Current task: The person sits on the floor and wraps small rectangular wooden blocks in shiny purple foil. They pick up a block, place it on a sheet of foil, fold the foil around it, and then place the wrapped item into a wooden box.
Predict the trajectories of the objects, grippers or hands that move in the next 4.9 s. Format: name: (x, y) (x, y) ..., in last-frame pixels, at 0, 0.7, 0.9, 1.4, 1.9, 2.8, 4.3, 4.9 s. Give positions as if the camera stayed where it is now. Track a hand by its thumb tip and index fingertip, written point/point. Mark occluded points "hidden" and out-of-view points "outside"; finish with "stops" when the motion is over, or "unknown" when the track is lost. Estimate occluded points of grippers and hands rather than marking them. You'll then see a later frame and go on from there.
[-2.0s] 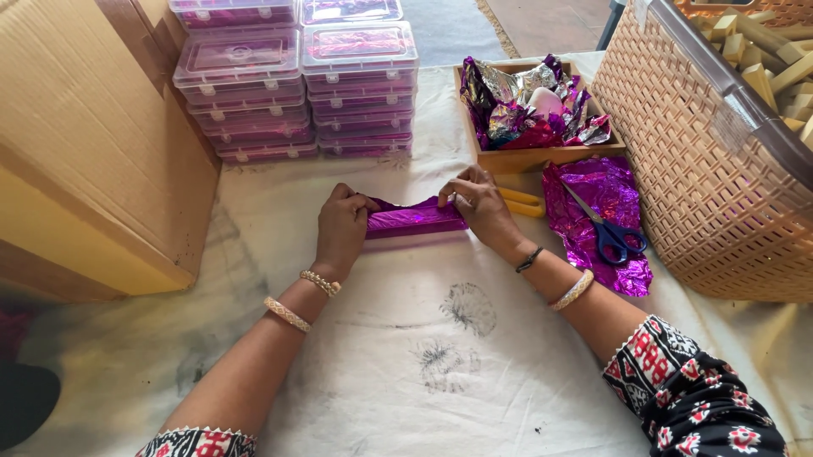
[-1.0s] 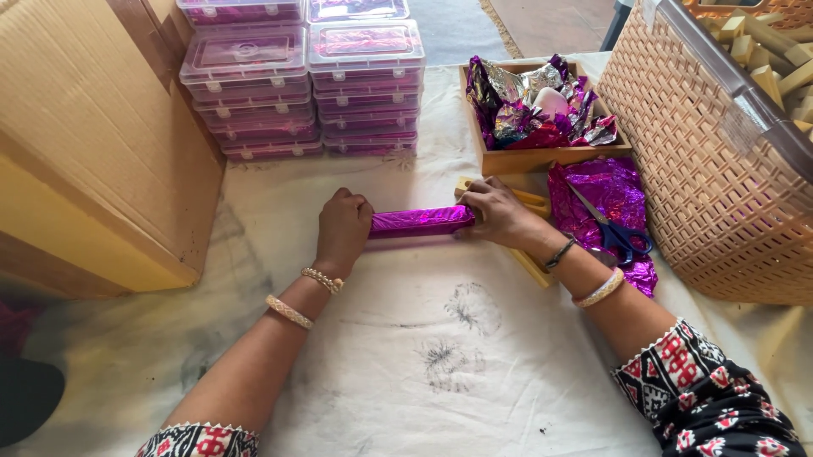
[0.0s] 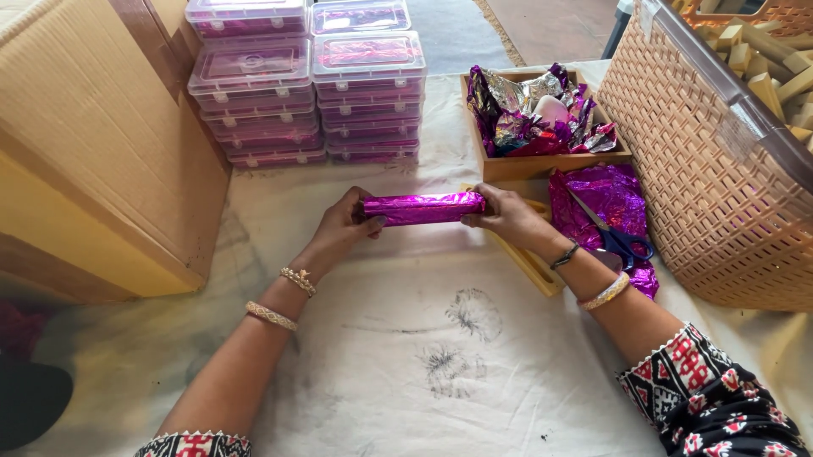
purple foil-wrapped block: (422, 208) (424, 216) (425, 216) (342, 175) (323, 182) (334, 186) stops
slotted wooden block: (527, 261) (527, 261) (527, 261) (527, 261) (527, 261) (527, 261) (520, 239) (517, 238)
left hand: (384, 219)/(377, 208) (393, 238)/(388, 199) (389, 231)/(388, 208) (311, 199)/(305, 179) (301, 209)/(277, 172) (393, 253)/(395, 236) (493, 248)/(485, 229) (492, 247)/(483, 227)
right hand: (463, 221)/(460, 197) (455, 226)/(462, 203) (454, 227)/(463, 207) (447, 228)/(452, 198) (449, 228)/(452, 198) (617, 95)/(619, 103) (603, 158)/(603, 153) (582, 183)/(586, 174)

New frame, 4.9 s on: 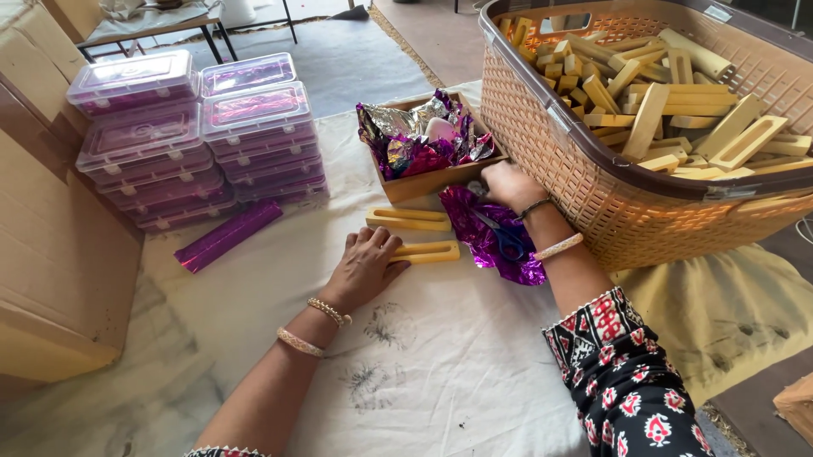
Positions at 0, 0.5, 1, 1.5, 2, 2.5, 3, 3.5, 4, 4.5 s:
slotted wooden block: (420, 251) (410, 242) (385, 249) (401, 251) (401, 251) (400, 248) (400, 245) (386, 262) (389, 270) (389, 270)
slotted wooden block: (408, 220) (408, 220) (408, 220) (408, 220) (408, 220) (408, 220) (408, 220) (408, 220) (390, 258) (387, 238)
white cloth rag: (479, 189) (434, 152) (398, 220) (392, 230) (385, 225) (374, 254) (428, 232) (433, 224) (387, 242) (409, 236)
left hand: (408, 263)/(398, 246) (407, 259)/(388, 228) (402, 244)/(402, 209) (392, 222)/(383, 209) (380, 222)/(373, 192) (392, 265)/(386, 233) (387, 250)/(381, 247) (359, 273)/(358, 256) (384, 246)/(380, 215) (384, 248)/(375, 205)
right hand: (490, 189)/(493, 180) (446, 146)/(449, 125) (415, 180)/(405, 168) (397, 197)/(390, 195) (383, 221)/(373, 206) (385, 258)/(380, 247) (430, 232)/(418, 218) (429, 210)/(425, 202) (400, 247)/(380, 229) (415, 235)/(410, 213)

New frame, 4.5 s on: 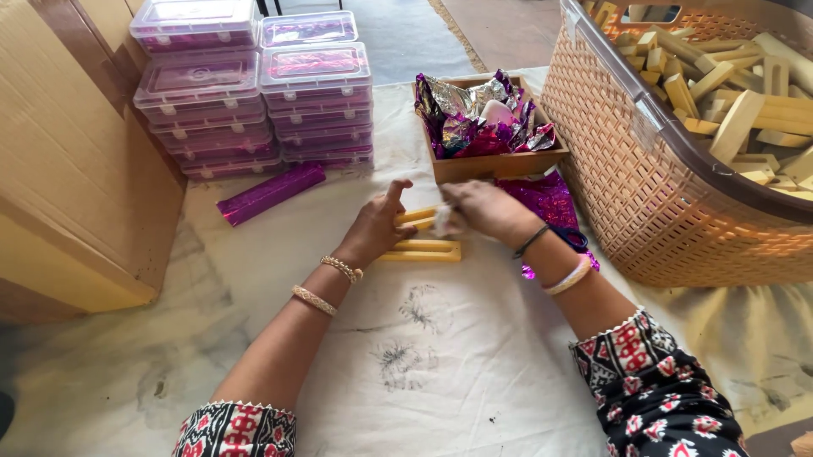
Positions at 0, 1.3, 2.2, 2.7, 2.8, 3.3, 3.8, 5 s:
slotted wooden block: (418, 250) (418, 250) (425, 250) (426, 210) (426, 206) (433, 211) (435, 213) (439, 220)
slotted wooden block: (424, 220) (432, 203) (428, 227) (428, 227) (428, 227) (428, 227) (435, 231) (441, 232)
white cloth rag: (443, 221) (522, 146) (548, 199) stops
left hand: (414, 230)/(411, 185) (408, 217)/(402, 187) (396, 272)/(405, 233) (415, 226)/(404, 203) (419, 220)/(406, 199) (413, 234)/(409, 201) (406, 232)/(403, 213) (407, 257)/(402, 230)
right hand: (447, 221)/(445, 197) (514, 135)/(513, 133) (519, 163)/(529, 149) (450, 190)/(449, 204) (447, 195)/(443, 195) (464, 211)/(455, 191) (461, 214)/(449, 198) (464, 233)/(448, 207)

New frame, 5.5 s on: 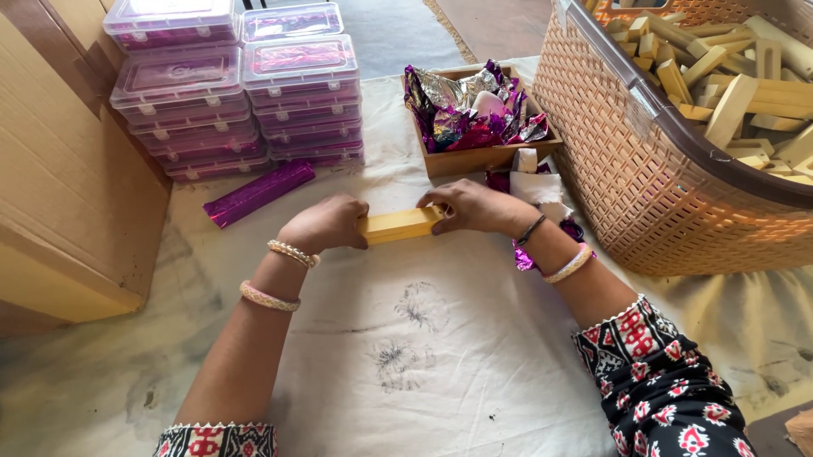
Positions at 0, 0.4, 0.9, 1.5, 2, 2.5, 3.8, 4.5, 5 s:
purple and silver foil sheet: (530, 237) (530, 237) (540, 222) (479, 237) (414, 263) (401, 260) (366, 239) (380, 243) (384, 263)
white cloth rag: (539, 193) (536, 197) (521, 188) (542, 188) stops
left hand: (364, 246)/(356, 226) (407, 226)/(399, 204) (496, 222)/(508, 214) (434, 241)/(430, 238) (389, 235)/(395, 233) (372, 218)/(373, 226) (330, 204)/(329, 217) (332, 206)/(335, 218) (352, 218)/(341, 219)
right hand: (434, 236)/(423, 206) (508, 181)/(516, 174) (523, 193)/(514, 179) (476, 167)/(485, 160) (427, 184)/(423, 186) (408, 198)/(409, 178) (371, 249)/(391, 180) (398, 218)/(397, 199) (381, 291)/(358, 288)

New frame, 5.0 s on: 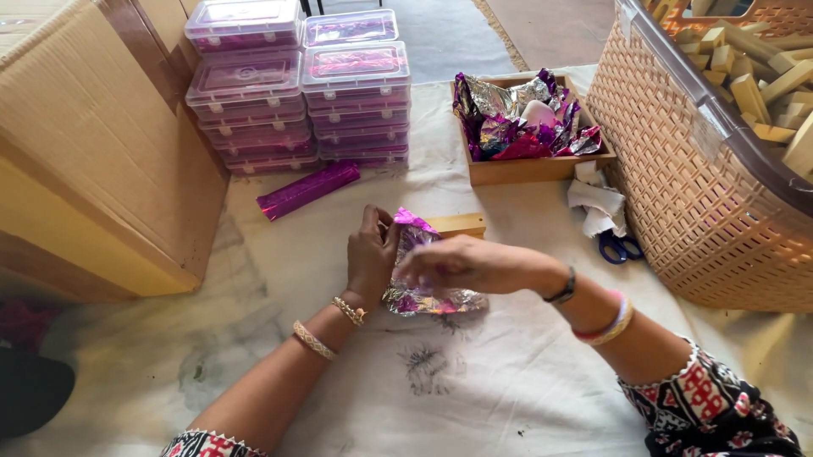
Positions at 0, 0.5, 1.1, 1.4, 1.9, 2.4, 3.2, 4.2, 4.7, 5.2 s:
slotted wooden block: (447, 225) (447, 225) (447, 225) (447, 225) (447, 225) (447, 225) (447, 225) (447, 225) (422, 225) (435, 203)
slotted wooden block: (451, 235) (451, 235) (451, 235) (451, 235) (451, 235) (451, 235) (451, 235) (451, 235) (423, 235) (436, 215)
purple and silver foil sheet: (429, 269) (458, 256) (453, 292) (449, 286) (449, 298) (447, 300) (451, 298) (452, 310) (456, 306) (458, 302)
left hand: (397, 221)/(387, 220) (424, 236)/(416, 224) (423, 274)/(419, 261) (409, 264)/(412, 257) (412, 280)/(417, 270) (395, 260)/(400, 253) (419, 328)/(401, 300) (456, 298)/(448, 288) (456, 312)/(468, 286) (458, 308)/(460, 276)
right hand: (424, 297)/(401, 291) (469, 231)/(449, 215) (454, 267)/(455, 258) (448, 272)/(429, 250) (445, 297)/(433, 258) (446, 304)/(422, 250) (427, 271)/(430, 252) (448, 269)/(426, 237) (457, 228)/(446, 208) (466, 221)/(466, 197)

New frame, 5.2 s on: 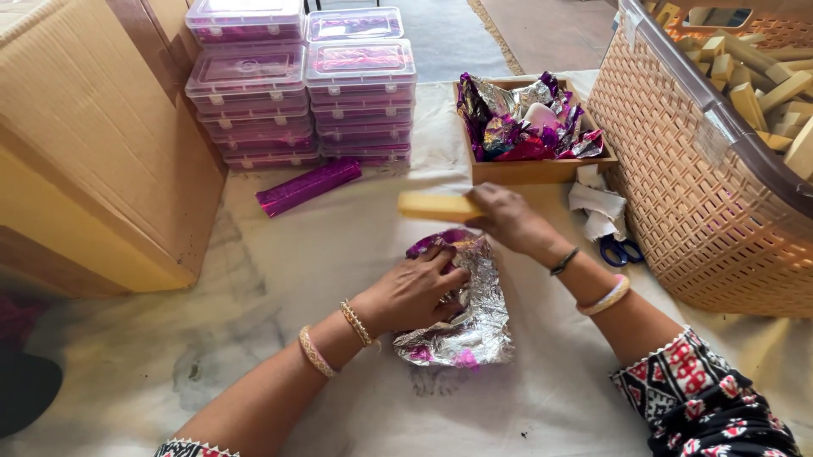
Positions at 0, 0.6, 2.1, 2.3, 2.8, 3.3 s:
slotted wooden block: (443, 203) (439, 231) (442, 258) stops
slotted wooden block: (443, 215) (437, 242) (443, 271) stops
purple and silver foil sheet: (459, 302) (445, 281) (446, 286) stops
left hand: (458, 308)/(461, 277) (439, 284)/(439, 225) (402, 284)/(404, 258) stops
right hand: (467, 222)/(468, 197) (462, 254)/(447, 231) (484, 277)/(465, 245) (470, 264)/(470, 239) (462, 234)/(455, 223) (473, 208)/(467, 209)

